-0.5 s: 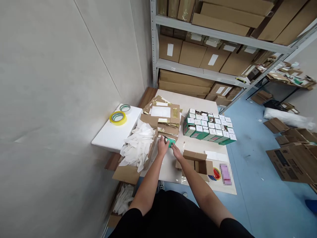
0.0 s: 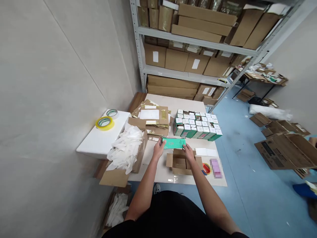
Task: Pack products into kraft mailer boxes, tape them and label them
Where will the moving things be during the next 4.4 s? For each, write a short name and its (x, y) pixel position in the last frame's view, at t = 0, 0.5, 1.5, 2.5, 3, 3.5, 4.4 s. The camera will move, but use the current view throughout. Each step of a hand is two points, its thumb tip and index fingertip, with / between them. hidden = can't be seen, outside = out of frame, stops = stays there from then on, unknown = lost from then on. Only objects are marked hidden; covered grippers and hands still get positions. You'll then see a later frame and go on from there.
small kraft mailer box: (182, 163) (182, 163) (183, 162) (164, 179) (158, 174) (158, 176) (169, 172)
green product carton: (173, 143) (184, 149) (167, 141) (168, 145) stops
left hand: (164, 141)/(162, 137) (178, 147)/(172, 141) (170, 145)/(169, 137) (163, 196)/(162, 195) (154, 190)/(154, 188) (152, 192)/(152, 189) (165, 187)/(165, 185)

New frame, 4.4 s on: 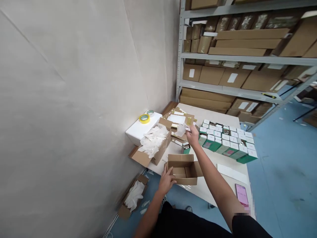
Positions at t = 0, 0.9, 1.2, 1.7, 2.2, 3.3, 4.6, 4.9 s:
small kraft mailer box: (182, 170) (205, 173) (205, 167) (205, 168) (205, 168) (205, 168) (188, 162) (178, 159)
green product carton: (186, 148) (186, 148) (186, 148) (187, 148) (182, 150) (205, 163) (183, 167) (184, 164)
white padding piece: (181, 130) (203, 171) (201, 165) (202, 168) (202, 168) (202, 168) hidden hidden
left hand: (176, 181)/(176, 180) (195, 175)/(195, 172) (191, 165)/(193, 163) (185, 149)/(187, 141) (180, 143)/(180, 138) unknown
right hand: (188, 130)/(185, 126) (207, 172)/(209, 164) (202, 162)/(204, 156) (187, 148)/(187, 146) (182, 147)/(182, 147) (219, 165)/(222, 162) (193, 156)/(193, 149) (174, 142)/(174, 134)

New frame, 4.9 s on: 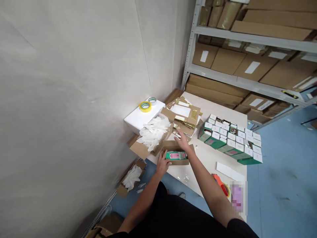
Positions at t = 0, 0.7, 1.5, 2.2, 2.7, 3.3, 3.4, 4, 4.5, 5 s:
small kraft mailer box: (177, 154) (173, 152) (189, 153) (196, 161) (197, 161) (197, 159) stops
white padding piece: hidden (161, 122) (201, 143) (203, 159) (203, 159) (203, 159) (203, 159) hidden hidden hidden
orange and blue tape dispenser: (222, 186) (222, 186) (222, 186) (222, 186) (222, 186) (222, 186) (222, 186) (222, 186) (222, 182) (215, 180)
left hand: (170, 162)/(170, 163) (165, 160)/(167, 160) (182, 159)/(183, 160) (184, 158)/(180, 152) (187, 171)/(188, 156) (188, 158)/(187, 151) (188, 157)/(187, 147) (190, 164)/(193, 156) (192, 162)/(194, 155) (189, 163)/(193, 156)
right hand: (175, 137)/(176, 129) (162, 121)/(163, 121) (202, 150)/(200, 147) (215, 172)/(218, 168) (208, 172)/(211, 165) (207, 168)/(209, 165) (207, 167)/(211, 165) (206, 167)/(213, 165) (220, 175)/(223, 169) (212, 184)/(216, 182)

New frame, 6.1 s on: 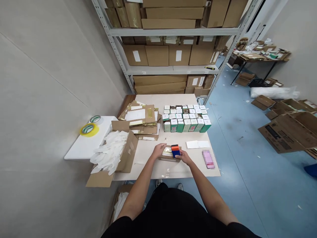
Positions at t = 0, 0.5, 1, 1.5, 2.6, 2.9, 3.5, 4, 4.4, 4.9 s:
orange and blue tape dispenser: (176, 151) (173, 154) (170, 153) (173, 152) (167, 150) (167, 150) (169, 150) (188, 153) (194, 155) (174, 151)
left hand: (166, 146)/(167, 144) (171, 151)/(174, 150) (169, 148)/(170, 149) (164, 143)/(163, 145) (158, 148)/(157, 151) unknown
right hand: (175, 157)/(174, 152) (172, 160)/(173, 156) (170, 158)/(172, 155) (174, 152)/(178, 155) (168, 149)/(173, 151) (168, 148)/(173, 150) (168, 150)/(174, 149) (188, 152)/(193, 152) (194, 154)/(200, 155) (177, 150)/(182, 152)

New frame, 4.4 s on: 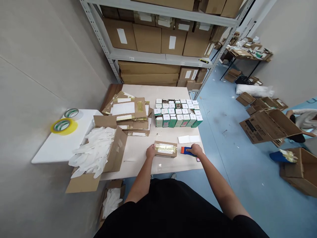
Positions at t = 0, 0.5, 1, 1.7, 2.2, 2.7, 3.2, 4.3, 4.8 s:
small kraft mailer box: (165, 149) hidden hidden (170, 149) (168, 148) (155, 146) (163, 150) (166, 148) (157, 146)
orange and blue tape dispenser: (187, 151) (168, 148) (148, 144) (173, 146) (184, 150) (155, 145) (158, 147) (188, 150) (167, 146)
right hand: (187, 150)/(192, 151) (170, 147)/(175, 148) (149, 143)/(156, 141) (174, 145)/(180, 144) (185, 148)/(189, 150) (156, 144)/(162, 145) (159, 147)/(165, 145) (187, 149)/(193, 149) (169, 145)/(175, 146)

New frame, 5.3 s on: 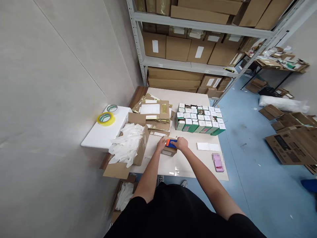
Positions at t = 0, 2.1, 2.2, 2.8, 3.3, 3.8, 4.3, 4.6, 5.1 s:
small kraft mailer box: (169, 148) (177, 148) (177, 147) (177, 148) (181, 149) (182, 143) stops
orange and blue tape dispenser: (171, 143) (203, 158) (204, 159) (204, 162) stops
left hand: (165, 139)/(164, 137) (173, 141)/(172, 140) (173, 141)/(172, 140) (173, 142)/(172, 141) (176, 143)/(173, 135) (178, 152)/(178, 147) (193, 141)/(193, 137) (206, 148)/(205, 145) (200, 148)/(202, 147)
right hand: (171, 142)/(178, 141) (205, 161)/(204, 159) (205, 162)/(205, 161) (185, 147)/(185, 144) (190, 144)/(188, 145) (188, 150)/(190, 145) (208, 141)/(210, 136) (213, 146)/(212, 145) (212, 142)/(213, 145)

